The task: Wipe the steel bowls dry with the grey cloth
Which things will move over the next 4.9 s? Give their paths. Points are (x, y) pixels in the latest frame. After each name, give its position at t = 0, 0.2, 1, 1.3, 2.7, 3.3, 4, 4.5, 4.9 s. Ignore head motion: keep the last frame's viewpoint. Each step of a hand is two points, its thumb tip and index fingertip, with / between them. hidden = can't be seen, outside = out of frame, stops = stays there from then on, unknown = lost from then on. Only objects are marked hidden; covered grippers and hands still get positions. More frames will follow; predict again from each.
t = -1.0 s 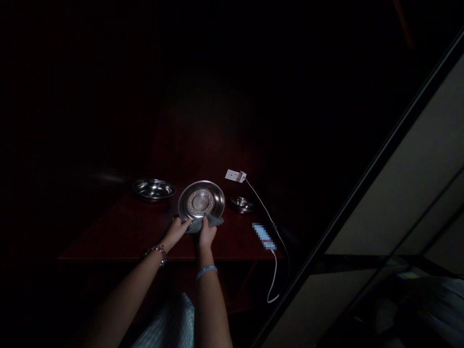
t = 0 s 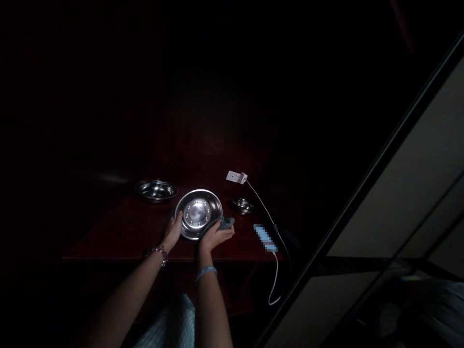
grey cloth: (222, 224) (221, 223) (210, 221) (190, 217) (227, 222) (210, 215) (212, 224) stops
left hand: (180, 211)/(181, 211) (180, 210)/(182, 211) (180, 210)/(182, 209) (182, 210)/(184, 208) (174, 207)/(176, 207) (167, 206)/(172, 204) (177, 204)/(182, 205) (189, 214)/(189, 209) (188, 216)/(187, 208)
right hand: (218, 222)/(227, 218) (221, 222)/(229, 219) (208, 220)/(214, 213) (190, 224)/(189, 213) (235, 219)/(229, 218) (213, 215)/(214, 206) (206, 218)/(207, 217) (212, 218)/(212, 217) (213, 218)/(209, 218)

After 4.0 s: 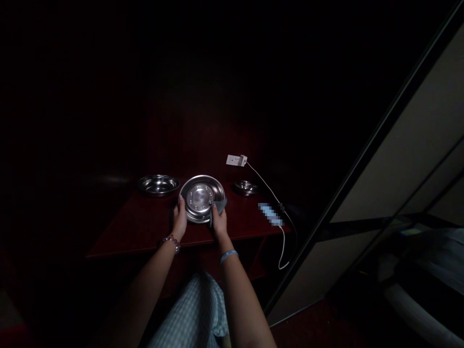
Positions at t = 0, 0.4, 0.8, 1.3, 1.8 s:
left hand: (182, 195)/(187, 195) (195, 202)/(195, 197) (194, 204)/(192, 197) (201, 207)/(200, 205) unknown

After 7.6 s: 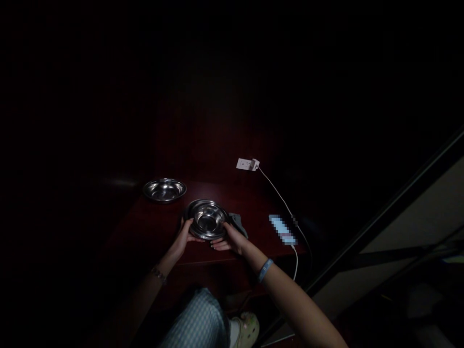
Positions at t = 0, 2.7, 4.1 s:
wide steel bowl: (207, 221) (255, 197) (255, 197)
small steel bowl: (208, 218) (255, 194) (255, 194)
left hand: (193, 217)/(193, 214) (209, 226)/(216, 230) (175, 188)/(172, 191)

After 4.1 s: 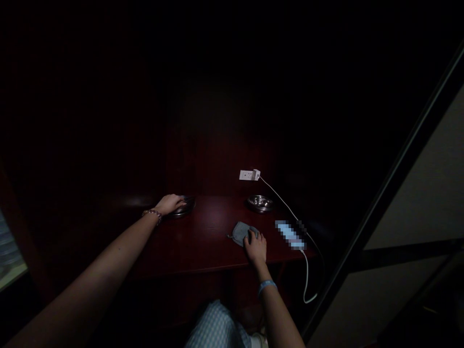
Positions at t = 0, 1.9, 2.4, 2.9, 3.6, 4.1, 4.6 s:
grey cloth: (244, 234) (250, 238) (249, 236) (249, 237) (249, 237) (242, 206) (216, 236)
wide steel bowl: (180, 205) (215, 233) (218, 235) (217, 232) stops
left hand: (185, 202)/(182, 206) (204, 234)/(202, 222) unknown
right hand: (247, 236)/(250, 230) (258, 234)/(263, 229) (252, 238)/(263, 230) (256, 227)/(261, 227) (252, 224)/(255, 227) (242, 212)/(241, 207) (207, 253)/(203, 245)

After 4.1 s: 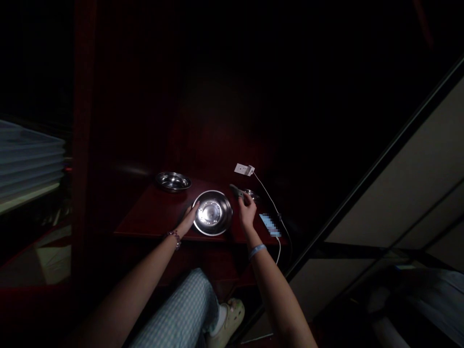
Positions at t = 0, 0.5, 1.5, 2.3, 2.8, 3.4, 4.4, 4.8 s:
grey cloth: (239, 192) (212, 214) (220, 212) (208, 206) (220, 215) (206, 205) stops
right hand: (238, 197)/(237, 193) (203, 226)/(199, 219) (210, 223)/(215, 212) (196, 215)/(197, 207) (206, 227)/(209, 220) (200, 216)/(199, 204) stops

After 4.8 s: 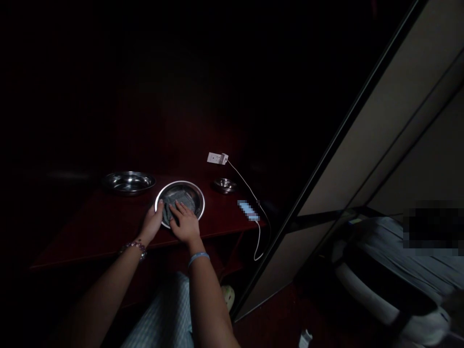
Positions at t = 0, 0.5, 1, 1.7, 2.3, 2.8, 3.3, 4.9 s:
grey cloth: (178, 206) (177, 210) (179, 207) (181, 205) (189, 203) (176, 206) (190, 208) (196, 203)
right hand: (169, 219)/(168, 206) (170, 220)/(168, 207) (172, 222)/(166, 208) (167, 221)/(165, 210) (186, 213)/(181, 204) (164, 220)/(161, 213) (182, 218)/(182, 209) (205, 200)/(191, 203)

